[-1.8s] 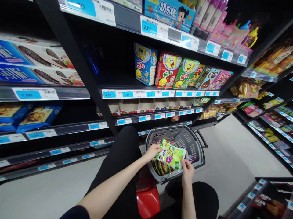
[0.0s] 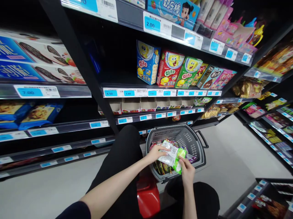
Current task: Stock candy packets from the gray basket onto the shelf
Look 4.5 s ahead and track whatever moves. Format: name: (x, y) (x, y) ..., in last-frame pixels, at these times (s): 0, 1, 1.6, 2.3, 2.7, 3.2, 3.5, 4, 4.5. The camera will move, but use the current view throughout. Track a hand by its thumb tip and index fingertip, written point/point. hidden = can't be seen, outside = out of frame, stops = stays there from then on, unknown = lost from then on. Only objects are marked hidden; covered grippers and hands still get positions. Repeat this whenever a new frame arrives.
green candy packet: (172, 156) (173, 154) (169, 160) (160, 160) hidden hidden hidden hidden hidden
green candy packet: hidden hidden hidden hidden hidden (206, 100) (208, 106) (188, 149) (168, 152)
left hand: (168, 154)/(170, 151) (166, 153)/(165, 154) (160, 146)/(160, 145) (162, 145)/(162, 145) (202, 111)/(203, 109) (206, 100)/(205, 98) (205, 110)/(206, 106) (181, 165)/(190, 165) (167, 153)/(168, 146)
right hand: (180, 160)/(179, 157) (183, 160)/(182, 161) (173, 161)/(173, 160) (162, 166)/(159, 166) (169, 153)/(167, 153) (173, 151)/(171, 149) (177, 145)/(173, 144) (191, 151)/(183, 146) (172, 164)/(169, 147)

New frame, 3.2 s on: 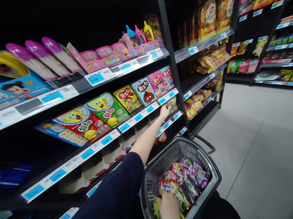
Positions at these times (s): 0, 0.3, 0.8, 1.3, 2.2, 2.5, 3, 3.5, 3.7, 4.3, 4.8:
green candy packet: (171, 106) (166, 118) (161, 201) outside outside outside outside outside outside (148, 217) (148, 213)
left hand: (170, 107)/(169, 105) (166, 125)/(165, 120) outside outside/(138, 210) outside/(129, 192) outside/(129, 195) outside outside/(136, 217) outside/(135, 218) (137, 212)/outside outside/(144, 206)
right hand: (162, 198)/(162, 194) (161, 188)/(159, 186) (165, 203)/(157, 196) outside/(138, 212) unknown

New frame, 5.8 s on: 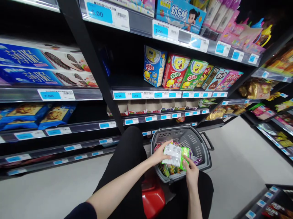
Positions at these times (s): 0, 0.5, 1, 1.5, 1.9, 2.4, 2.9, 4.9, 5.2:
green candy packet: (176, 156) (175, 157) (174, 157) (176, 158) (176, 158) (180, 152) (177, 160) hidden hidden
left hand: (173, 159)/(172, 142) (172, 155)/(172, 155) (172, 154)/(171, 155) (173, 155)/(171, 155) (171, 152)/(169, 153) (168, 151)/(172, 150) (170, 153)/(165, 157) (181, 138)/(184, 138) (209, 108)/(210, 107)
right hand: (184, 161)/(184, 156) (182, 161)/(182, 159) (183, 164)/(184, 155) (185, 162)/(185, 162) (186, 158)/(186, 162) (190, 161)/(188, 159) (186, 162)/(186, 165) unknown

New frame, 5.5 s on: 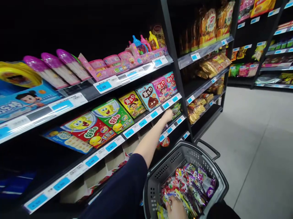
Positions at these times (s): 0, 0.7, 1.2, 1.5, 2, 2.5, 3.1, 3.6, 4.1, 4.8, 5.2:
green candy packet: hidden (168, 209) outside outside outside outside outside outside outside outside outside
right hand: (170, 203)/(168, 201) (171, 211)/(169, 197) outside outside outside outside outside outside outside outside outside

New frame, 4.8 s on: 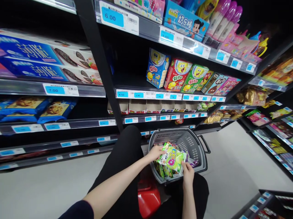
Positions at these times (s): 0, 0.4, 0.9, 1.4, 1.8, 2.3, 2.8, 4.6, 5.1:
left hand: (167, 152)/(162, 156) (173, 158)/(175, 153) (169, 161)/(174, 150) (171, 156)/(172, 147) (171, 155)/(172, 152) (169, 150)/(169, 153) (165, 155)/(172, 153) (205, 111)/(207, 108) (203, 107)/(201, 105)
right hand: (182, 162)/(183, 169) (170, 161)/(168, 163) (181, 163)/(187, 153) (181, 162)/(183, 158) (181, 163)/(182, 158) (181, 160)/(182, 163) (190, 164)/(187, 160) (170, 157)/(170, 154) (174, 154)/(172, 151)

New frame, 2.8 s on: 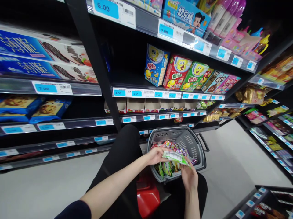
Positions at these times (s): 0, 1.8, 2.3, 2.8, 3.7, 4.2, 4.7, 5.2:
green candy packet: hidden hidden hidden hidden (178, 155) (168, 178) (171, 150) (170, 156)
left hand: (164, 155)/(171, 152) (205, 110)/(206, 107) (202, 106)/(200, 104) unknown
right hand: (190, 163)/(186, 159) (170, 156)/(170, 153) (173, 153)/(171, 150) (175, 153)/(172, 149) (183, 156)/(189, 147) (180, 160)/(176, 158) (174, 158)/(178, 152) (177, 165)/(179, 154)

